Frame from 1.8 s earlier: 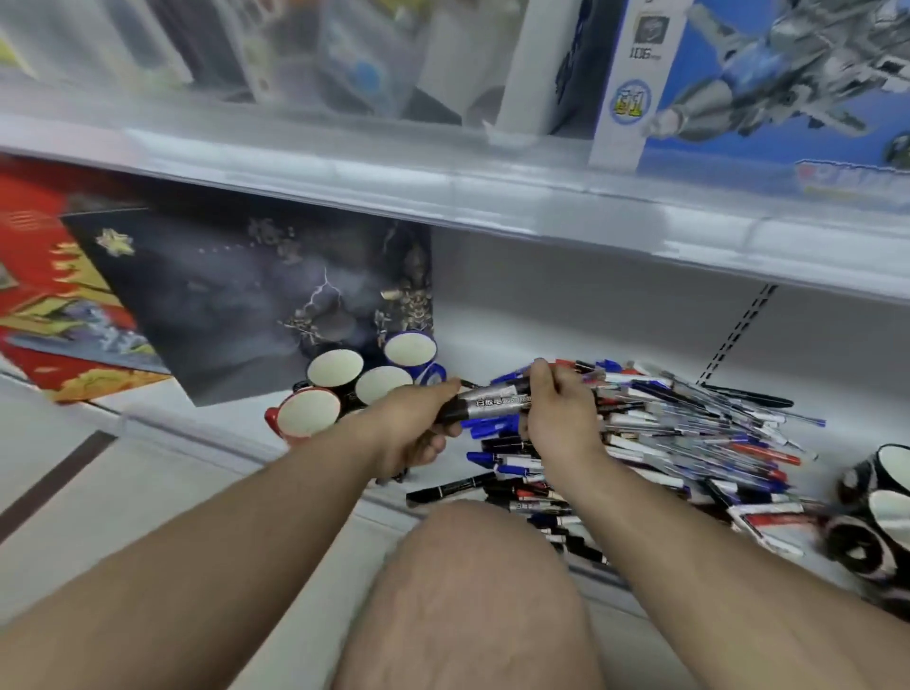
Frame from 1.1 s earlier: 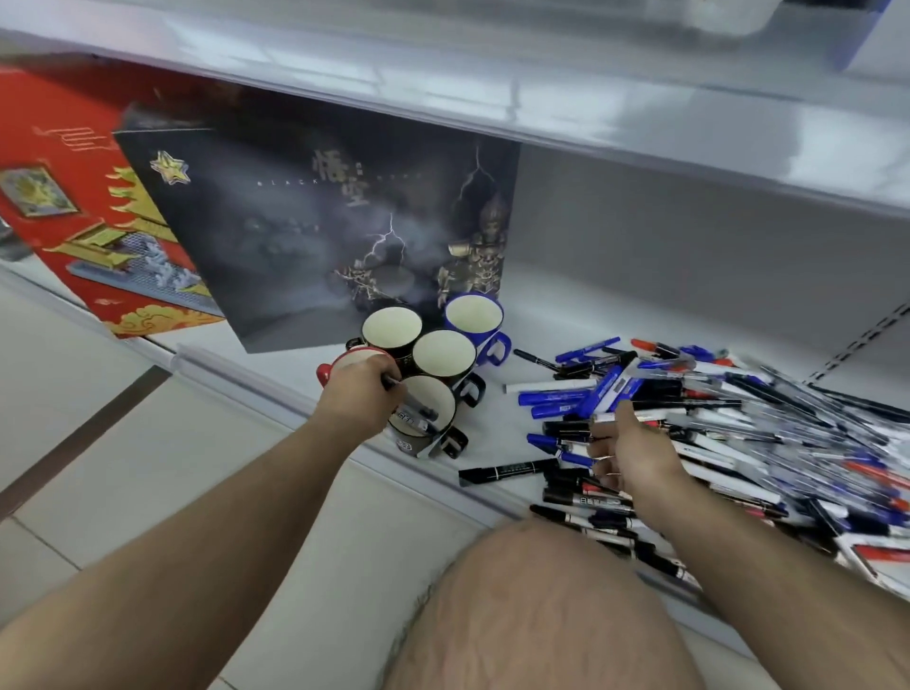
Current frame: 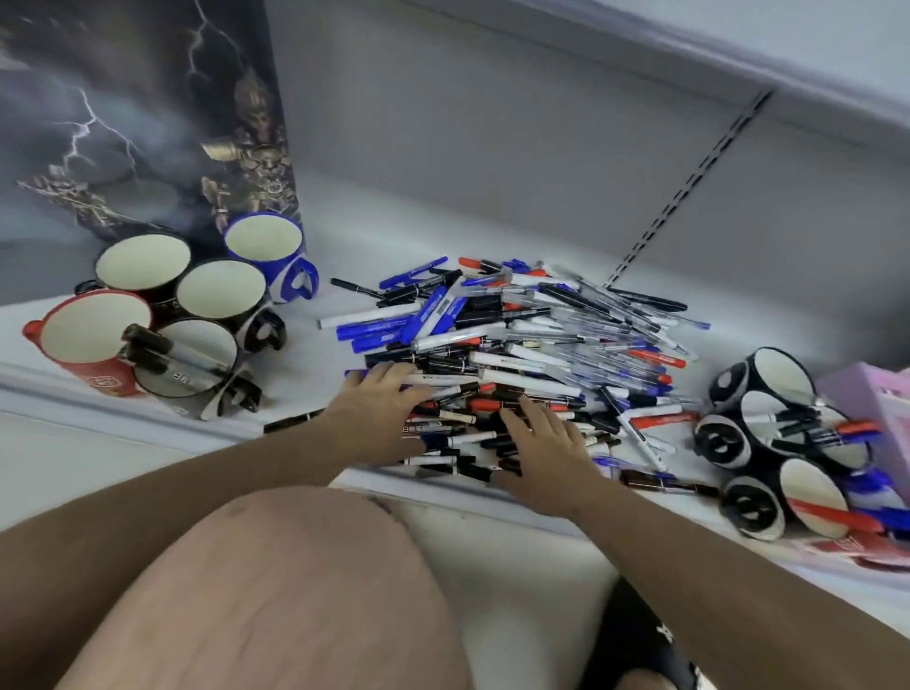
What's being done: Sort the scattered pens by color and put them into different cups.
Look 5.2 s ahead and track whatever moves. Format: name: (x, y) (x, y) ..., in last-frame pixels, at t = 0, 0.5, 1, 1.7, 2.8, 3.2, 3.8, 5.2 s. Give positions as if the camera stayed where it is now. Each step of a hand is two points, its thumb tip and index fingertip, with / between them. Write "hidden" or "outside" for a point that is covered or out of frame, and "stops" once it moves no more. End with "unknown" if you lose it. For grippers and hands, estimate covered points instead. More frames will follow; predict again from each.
bunch of black and white markers: hidden (458, 428) (455, 410) (474, 327) (487, 348) (501, 352) (473, 347) (431, 351)
black pen with cream label: hidden hidden (467, 412) (465, 320) (473, 337) (489, 334) (461, 333) (420, 331)
red-capped twin-tip marker: (491, 405) (491, 405) (498, 412) (607, 290) (584, 360) (603, 293) (484, 376) hidden
left hand: (426, 443)/(432, 382) (453, 450)/(445, 370) (435, 400)/(443, 388) (469, 341)/(465, 369) (496, 378)/(492, 390) (512, 373)/(510, 397) (499, 378)/(490, 387) (469, 364)/(452, 391)
right hand: (487, 466)/(503, 402) (495, 454)/(517, 385) (506, 432)/(525, 405) (568, 303)/(576, 331) (564, 333)/(541, 351) (590, 287)/(558, 321) (489, 338)/(448, 363) (485, 444)/(513, 371)

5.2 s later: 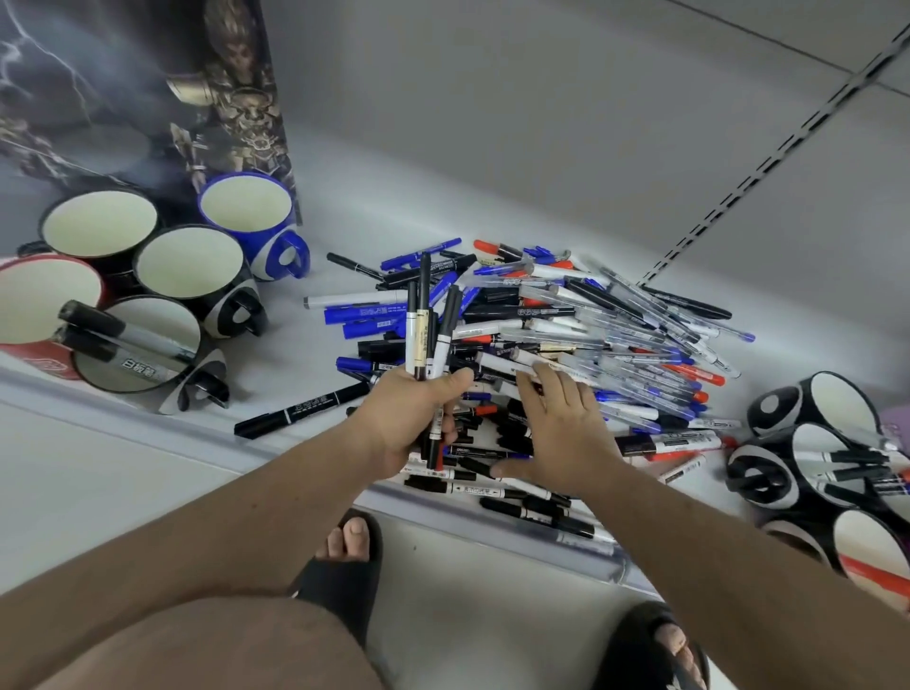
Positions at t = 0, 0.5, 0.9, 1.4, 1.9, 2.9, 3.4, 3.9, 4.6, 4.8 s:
bunch of black and white markers: (434, 356) (452, 360) (455, 365) (551, 325) (776, 474) (879, 591) (851, 594) (840, 512) (836, 523) (887, 548)
black pen with cream label: (422, 330) (442, 336) (449, 344) (565, 286) (816, 390) (885, 524) (860, 529) (831, 464) (835, 470) (835, 470)
red-capped twin-tip marker: hidden hidden hidden hidden (716, 615) outside outside (836, 618) (823, 630) (872, 663)
pair of white markers with black caps: hidden (534, 412) (595, 362) (597, 387) outside outside outside outside (866, 470) hidden
grey marker with black cap: hidden hidden hidden hidden (814, 500) outside (892, 599) (865, 512) (863, 529) outside
left hand: (477, 374)/(455, 406) (489, 383)/(474, 408) (492, 391)/(492, 401) (597, 374)/(584, 368) (810, 571)/(801, 561) outside (909, 671)/outside outside/(887, 568) (889, 591)/(885, 588) outside
right hand: (489, 463)/(528, 378) (529, 425)/(550, 407) (592, 340)/(574, 372) (593, 303)/(557, 355) outside/(819, 467) outside outside outside (895, 470)/outside outside

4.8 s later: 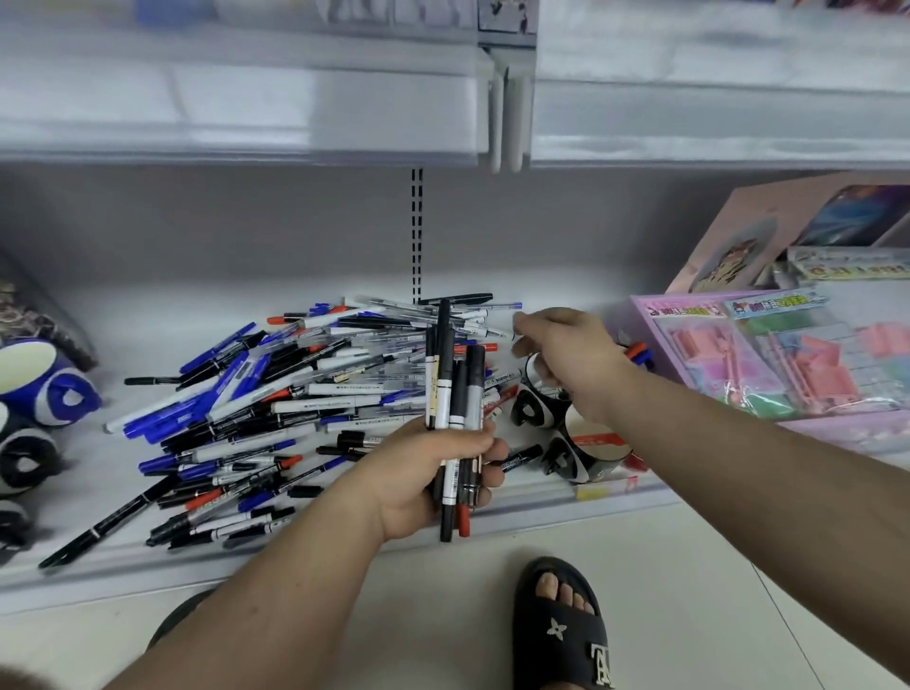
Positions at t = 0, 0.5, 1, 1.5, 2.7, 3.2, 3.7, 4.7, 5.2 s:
bunch of black and white markers: (452, 413) (420, 420) (273, 389) outside outside outside (44, 459) (457, 368) (456, 371)
black pen with cream label: (428, 378) (404, 379) (278, 366) outside outside outside (66, 412) (463, 326) (464, 340)
red-capped twin-tip marker: (465, 491) (429, 498) hidden hidden hidden outside outside (443, 378) (447, 383)
grey marker with black cap: (473, 405) (484, 397) (361, 373) (40, 440) outside hidden hidden hidden hidden
white marker with black caps: hidden hidden hidden hidden outside outside (120, 475) (583, 328) (567, 371)
left hand: (499, 447)/(501, 437) (466, 435)/(481, 438) (317, 433)/(305, 437) outside outside outside (89, 482)/(116, 468) (487, 380)/(505, 371) (483, 395)/(504, 385)
right hand: (514, 313)/(512, 333) (509, 354)/(502, 343) (397, 320)/(383, 314) (105, 380)/(68, 381) outside outside (140, 408)/(111, 395) (638, 300)/(624, 304) (572, 383)/(580, 374)

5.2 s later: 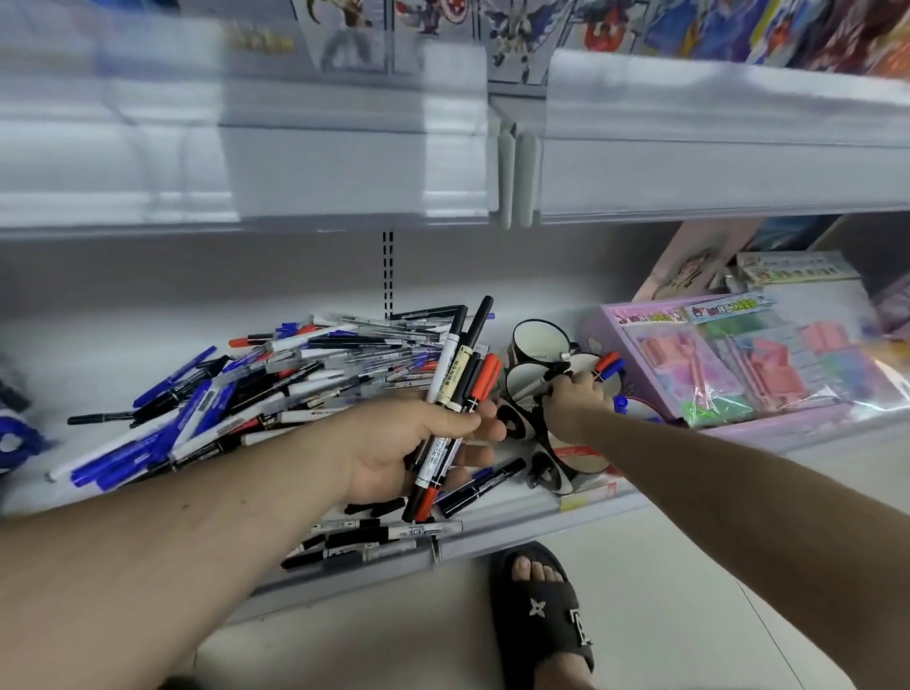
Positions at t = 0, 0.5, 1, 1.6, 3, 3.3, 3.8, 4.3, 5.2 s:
bunch of black and white markers: (449, 405) (397, 408) (362, 426) (387, 430) (499, 387) (488, 398) (471, 398) (456, 410) (385, 378)
black pen with cream label: (456, 373) (408, 370) (382, 368) (401, 385) (507, 364) (498, 372) (480, 371) (487, 372) (367, 327)
red-capped twin-tip marker: (456, 438) (405, 446) (503, 439) (523, 466) (632, 353) (606, 372) (595, 368) stops
black twin-tip marker: hidden hidden (341, 475) (422, 397) (652, 348) (609, 381) (594, 375) hidden hidden
slim white marker with black caps: (445, 363) (396, 356) (377, 352) hidden (495, 355) (486, 365) (466, 364) (463, 366) (451, 352)
left hand: (478, 428)/(500, 417) (433, 432)/(454, 429) (393, 459)/(452, 423) (424, 443)/(446, 437) (531, 388)/(530, 390) (522, 395)/(522, 401) (507, 411)/(513, 400) (485, 398)/(509, 410) (398, 342)/(413, 327)
right hand: (553, 397)/(559, 386) (445, 322)/(441, 357) (500, 342)/(467, 331) (463, 343)/(463, 362) (662, 334)/(652, 351) (614, 360)/(612, 359) (588, 311)/(574, 309) (510, 322)/(495, 306) (463, 405)/(468, 394)

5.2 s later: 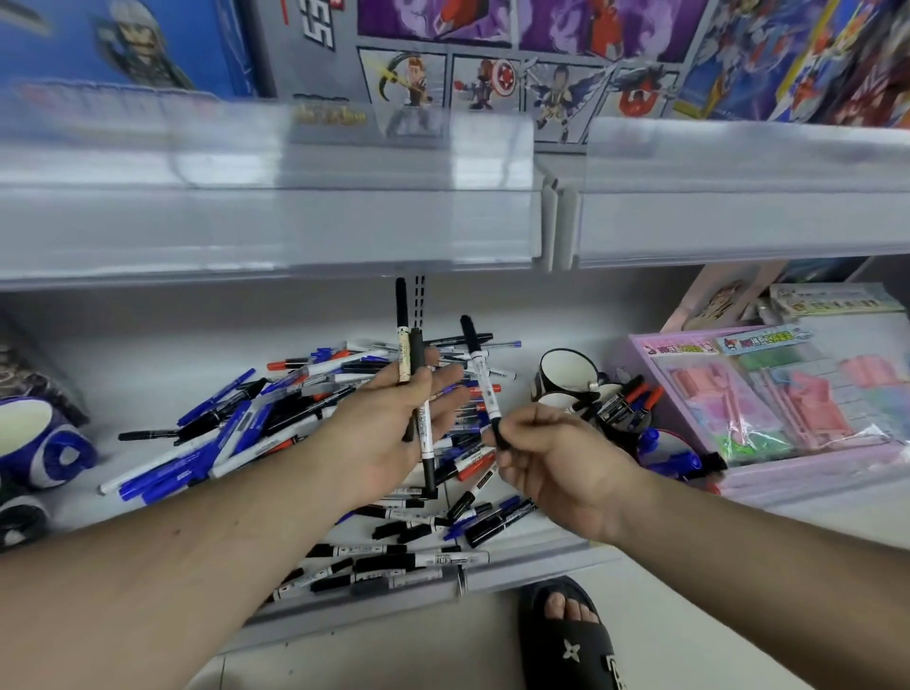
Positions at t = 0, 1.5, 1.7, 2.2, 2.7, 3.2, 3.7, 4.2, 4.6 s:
black pen with cream label: (404, 356) (495, 404) (495, 428) (462, 433) (200, 455) outside outside outside outside
slim white marker with black caps: (483, 381) (574, 413) (561, 417) hidden hidden hidden hidden hidden hidden
left hand: (433, 371)/(448, 356) (483, 415)/(501, 439) (467, 453)/(499, 455) (425, 464)/(453, 436) (144, 467)/(172, 453) outside outside (114, 538)/(124, 497) (251, 573)/(264, 500)
right hand: (494, 434)/(499, 423) (610, 400)/(600, 408) (575, 411)/(577, 413) (500, 340)/(483, 375) (269, 426)/(280, 400) (50, 470)/(59, 479) (172, 480)/(171, 490) (288, 505)/(293, 513) (339, 571)/(349, 496)

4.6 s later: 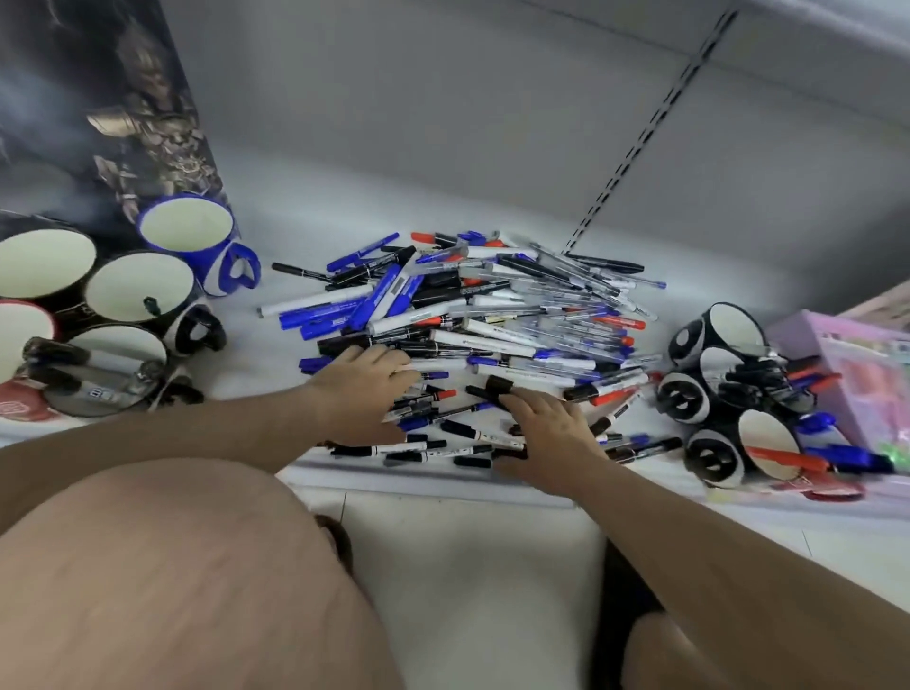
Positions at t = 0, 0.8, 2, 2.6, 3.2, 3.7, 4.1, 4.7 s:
bunch of mixed black, white and grey markers: hidden (391, 395) (451, 318) (616, 424) (601, 410) (639, 406) (673, 409) (636, 370)
pair of red-capped markers: hidden hidden (536, 300) (696, 368) (689, 365) (693, 405) (717, 407) (688, 326)
left hand: (411, 431)/(421, 368) (407, 415)/(422, 348) (473, 351)/(467, 340) (697, 437)/(680, 405) (665, 384)/(668, 409) (726, 390)/(693, 415) (772, 430)/(730, 420) (719, 341)/(693, 347)
right hand: (489, 454)/(501, 388) (485, 443)/(508, 364) (553, 321)/(554, 320) (767, 296)/(746, 314) (759, 288)/(750, 300) (733, 313)/(722, 294) (764, 304)/(757, 251) (819, 301)/(775, 295)

